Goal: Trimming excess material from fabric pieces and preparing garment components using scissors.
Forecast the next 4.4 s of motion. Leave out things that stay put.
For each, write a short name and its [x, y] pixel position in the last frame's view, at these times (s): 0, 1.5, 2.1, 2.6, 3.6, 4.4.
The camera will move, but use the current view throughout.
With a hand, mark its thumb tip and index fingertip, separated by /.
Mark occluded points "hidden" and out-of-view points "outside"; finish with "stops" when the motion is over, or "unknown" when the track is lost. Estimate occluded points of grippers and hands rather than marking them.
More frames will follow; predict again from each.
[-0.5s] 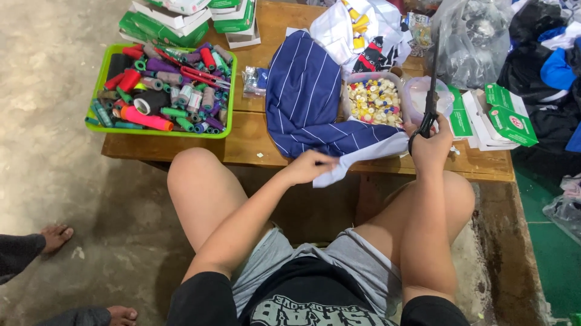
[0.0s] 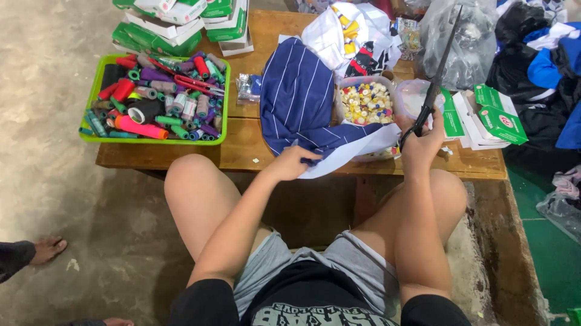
large black scissors: [434, 89] [431, 96] [346, 186] [323, 203] [316, 196] [315, 193]
left hand: [306, 165]/[325, 152] [294, 129]/[297, 106] [291, 128]/[283, 96] [297, 137]/[293, 103] [298, 149]/[298, 109] [302, 156]/[307, 115]
right hand: [401, 114]/[430, 105] [403, 120]/[426, 112] [359, 216]/[342, 195] [330, 238]/[318, 216] [318, 228]/[309, 205] [316, 227]/[310, 204]

